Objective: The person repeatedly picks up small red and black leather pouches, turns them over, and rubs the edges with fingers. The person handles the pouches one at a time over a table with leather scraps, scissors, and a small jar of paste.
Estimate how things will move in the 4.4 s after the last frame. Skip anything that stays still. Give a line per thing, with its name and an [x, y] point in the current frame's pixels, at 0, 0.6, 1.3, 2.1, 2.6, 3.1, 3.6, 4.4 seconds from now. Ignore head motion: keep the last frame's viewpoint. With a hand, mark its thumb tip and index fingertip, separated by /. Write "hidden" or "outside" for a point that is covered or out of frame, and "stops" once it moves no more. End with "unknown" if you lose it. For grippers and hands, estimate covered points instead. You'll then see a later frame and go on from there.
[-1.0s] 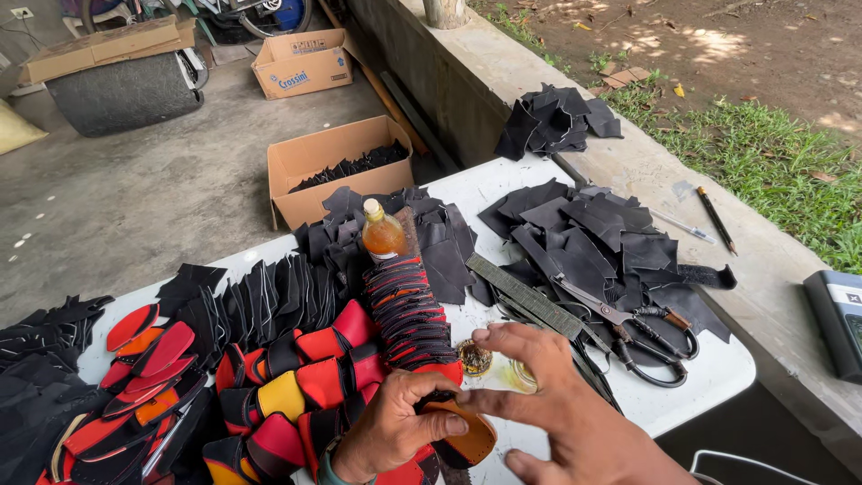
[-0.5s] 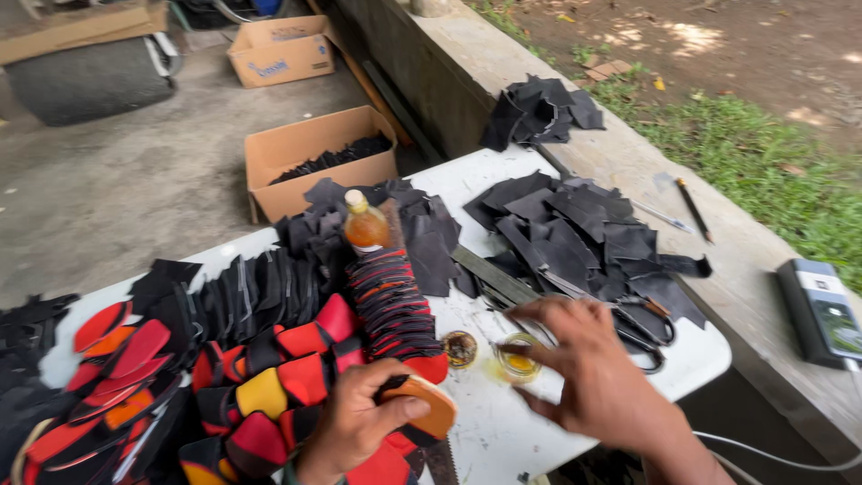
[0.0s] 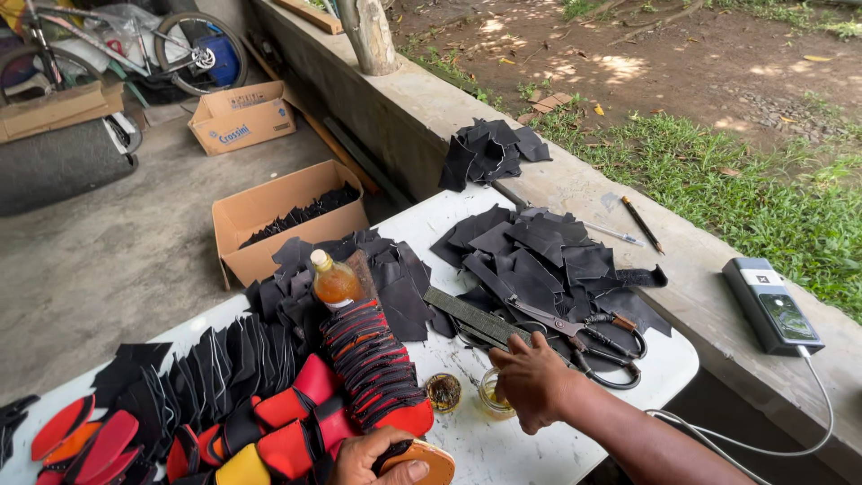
small black leather pouch with tan-orange underside: [420, 463] [423, 462] [399, 463] [388, 475] [385, 469] [373, 442] [380, 444] [401, 462]
left hand: [418, 467]/[417, 450] [426, 459]/[416, 444] [402, 458]/[399, 446] [384, 463]/[383, 441] [375, 454]/[387, 421] [360, 443]/[369, 412] [370, 447]/[377, 412] [401, 462]/[407, 424]
right hand: [541, 424]/[510, 410] [507, 484]/[459, 450] outside/[424, 462] outside/[402, 470] outside/[406, 431] [502, 417]/[486, 377] [517, 417]/[493, 405] outside/[414, 438]

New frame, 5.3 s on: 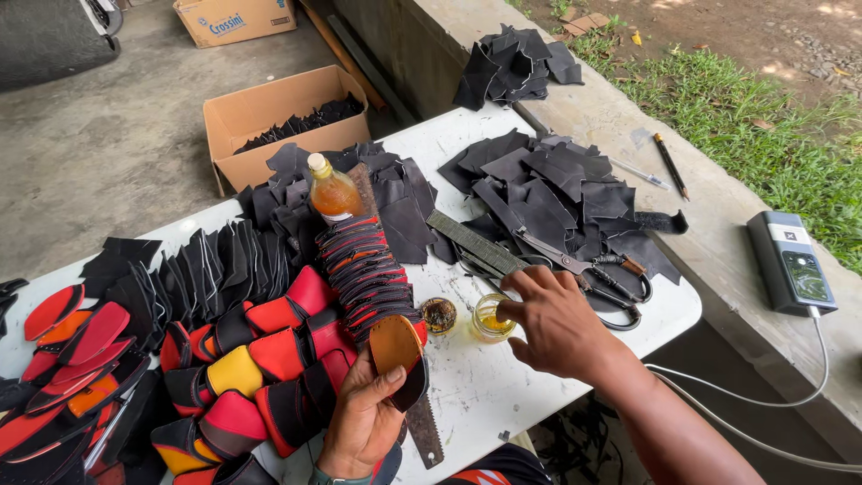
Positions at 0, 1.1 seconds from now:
right hand: [514, 341]/[499, 315] [539, 426]/[500, 383]

